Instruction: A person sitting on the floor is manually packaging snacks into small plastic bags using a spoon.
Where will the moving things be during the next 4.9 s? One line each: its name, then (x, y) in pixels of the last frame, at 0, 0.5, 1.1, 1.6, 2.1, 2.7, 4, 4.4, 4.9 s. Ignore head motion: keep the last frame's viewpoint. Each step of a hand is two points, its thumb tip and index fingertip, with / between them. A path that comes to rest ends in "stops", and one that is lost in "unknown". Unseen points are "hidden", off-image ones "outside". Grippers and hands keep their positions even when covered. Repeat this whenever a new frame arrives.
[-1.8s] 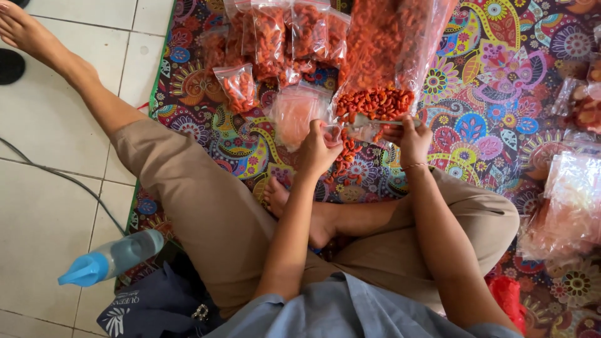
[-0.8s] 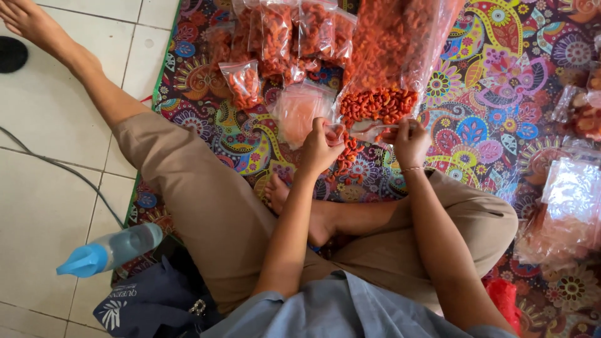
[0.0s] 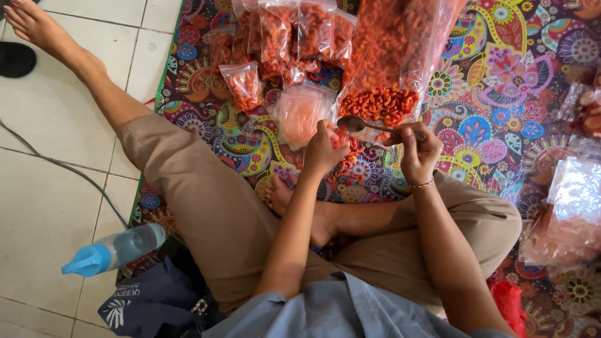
metal spoon: (377, 129) (383, 125) (390, 118) (396, 118) (398, 117) (394, 117) (392, 119) (395, 121) (383, 127)
right hand: (407, 127)/(394, 131) (396, 117)/(392, 123) (420, 115)/(408, 120) (424, 115)/(410, 119) (426, 112)/(415, 118) (417, 113)/(408, 116) (417, 116)/(409, 119) (426, 116)/(415, 120) (413, 120)/(398, 126)

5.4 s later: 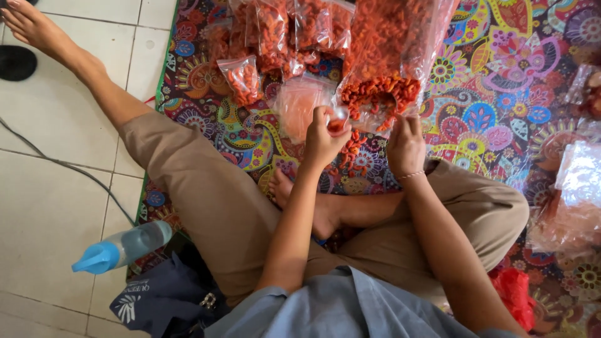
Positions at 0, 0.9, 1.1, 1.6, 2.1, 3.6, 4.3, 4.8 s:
metal spoon: (394, 111) (381, 117) stops
small clear zip bag: (336, 125) (372, 139) (372, 141) (360, 151) (361, 156) (359, 159) (241, 78) (214, 45)
left hand: (352, 131)/(334, 114) (380, 158)/(354, 112) (369, 154)/(364, 130) (363, 156)/(357, 144) (361, 146)/(361, 144) (363, 148)/(362, 149) (222, 46)/(230, 57) (215, 43)/(191, 27)
right hand: (397, 121)/(395, 115) (387, 138)/(385, 142) (380, 140)/(381, 140) (373, 141)/(372, 142) (373, 146)/(373, 144) (365, 153)/(366, 151) (368, 152)/(368, 148) (363, 153)/(364, 151)

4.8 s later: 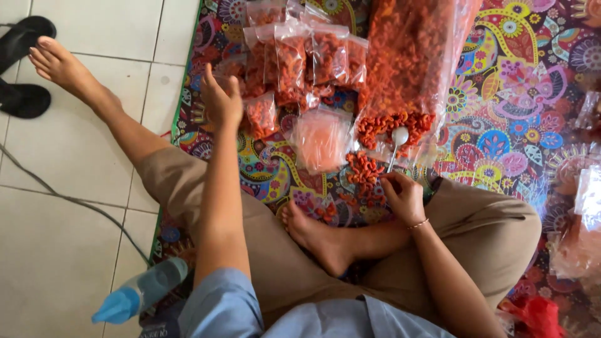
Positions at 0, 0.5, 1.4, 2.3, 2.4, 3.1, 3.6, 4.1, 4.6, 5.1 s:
metal spoon: (394, 151) (394, 151) (394, 151) (394, 151) (394, 151) (394, 151) (394, 151) (394, 151) (390, 140) (421, 136)
small clear zip bag: (231, 81) (235, 101) stops
small clear zip bag: hidden (322, 137) (373, 175) (371, 185) (372, 185) (351, 170) (350, 170) (354, 173) (350, 172) (345, 172)
left hand: (232, 79)/(209, 65) (321, 144)/(313, 133) (375, 168)/(375, 172) (384, 182)/(383, 159) (389, 191)/(385, 156) (367, 180)/(355, 162) (363, 180)/(351, 164) (367, 185)/(356, 167) (362, 186)/(352, 166) (358, 182)/(345, 166)
right hand: (382, 182)/(383, 180) (378, 178)/(380, 177) (391, 164)/(389, 154) (397, 173)/(391, 176) (394, 172)/(383, 174) (395, 168)/(386, 162) (385, 153)/(393, 164) (371, 147)/(386, 149) (375, 153)/(368, 137) (428, 127)/(425, 123)

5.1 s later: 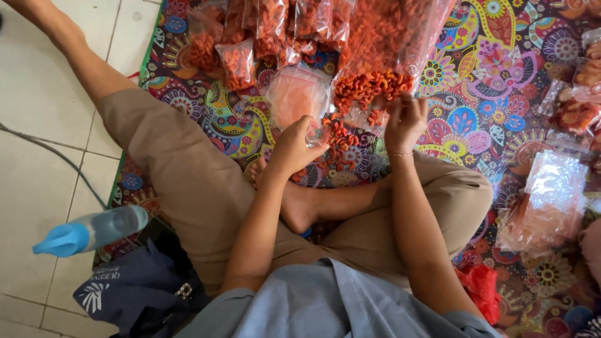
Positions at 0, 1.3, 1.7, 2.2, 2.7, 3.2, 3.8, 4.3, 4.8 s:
metal spoon: (394, 101) (365, 124) (376, 111) (370, 114) (364, 117) (377, 105) (377, 105) (385, 111) (371, 109)
small clear zip bag: (316, 136) (336, 136) (326, 140) (336, 138) (331, 136) stops
left hand: (328, 146)/(317, 129) (343, 139)/(329, 126) (341, 146)/(329, 130) (349, 148)/(341, 127) (340, 133)/(326, 129) (341, 137)/(328, 124) (339, 145)/(328, 131) stops
right hand: (403, 98)/(401, 94) (370, 121)/(375, 119) (392, 106)/(397, 102) (390, 109)/(396, 106) (381, 112)/(387, 110) (394, 102)/(398, 100) (402, 100)/(408, 99) (405, 105)/(407, 104) (392, 105)/(396, 104)

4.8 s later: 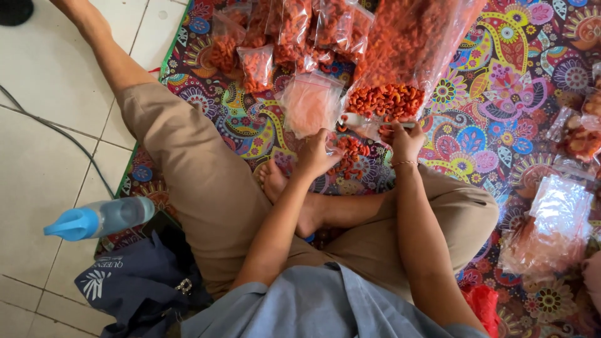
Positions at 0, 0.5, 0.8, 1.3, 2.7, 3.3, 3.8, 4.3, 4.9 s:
metal spoon: (377, 122) (374, 126) (386, 125) (373, 130) (383, 136) (390, 124) (393, 127) (380, 129) (402, 132)
right hand: (399, 120)/(403, 119) (389, 121)/(395, 119) (405, 122)/(409, 120) (388, 128)/(390, 124) (397, 131)/(397, 127) (412, 119)/(417, 117) (405, 123)/(408, 123) (386, 124)/(391, 122) (423, 126)/(425, 125)

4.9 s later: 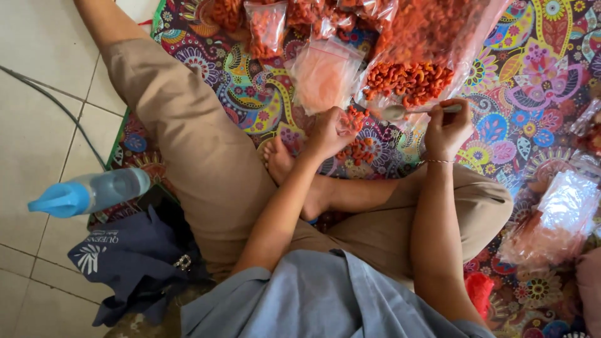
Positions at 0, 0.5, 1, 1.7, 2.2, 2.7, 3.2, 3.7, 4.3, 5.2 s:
metal spoon: (418, 111) (395, 114) (399, 107) (398, 101) (397, 99) (418, 84) (427, 94) (410, 106) (411, 97) (391, 113)
small clear zip bag: (350, 122) (359, 127) (358, 118) (351, 98) (356, 106) (360, 107) (361, 106) (363, 107) (362, 106) (358, 112)
left hand: (358, 135)/(347, 120) (376, 139)/(367, 121) (367, 124)/(354, 108) (356, 110)/(350, 92) (363, 116)/(353, 96) (365, 118)/(360, 99) (370, 120)/(360, 98) (370, 117)/(358, 96) (372, 117)/(359, 96) (366, 120)/(355, 99)
right hand: (441, 105)/(444, 105) (413, 110)/(417, 108) (417, 105)/(425, 105) (416, 102)/(422, 101) (413, 100)/(420, 100) (420, 89)/(420, 85) (441, 100)/(439, 99) (434, 104)/(426, 106) (424, 101)/(419, 100) (397, 116)/(393, 115)

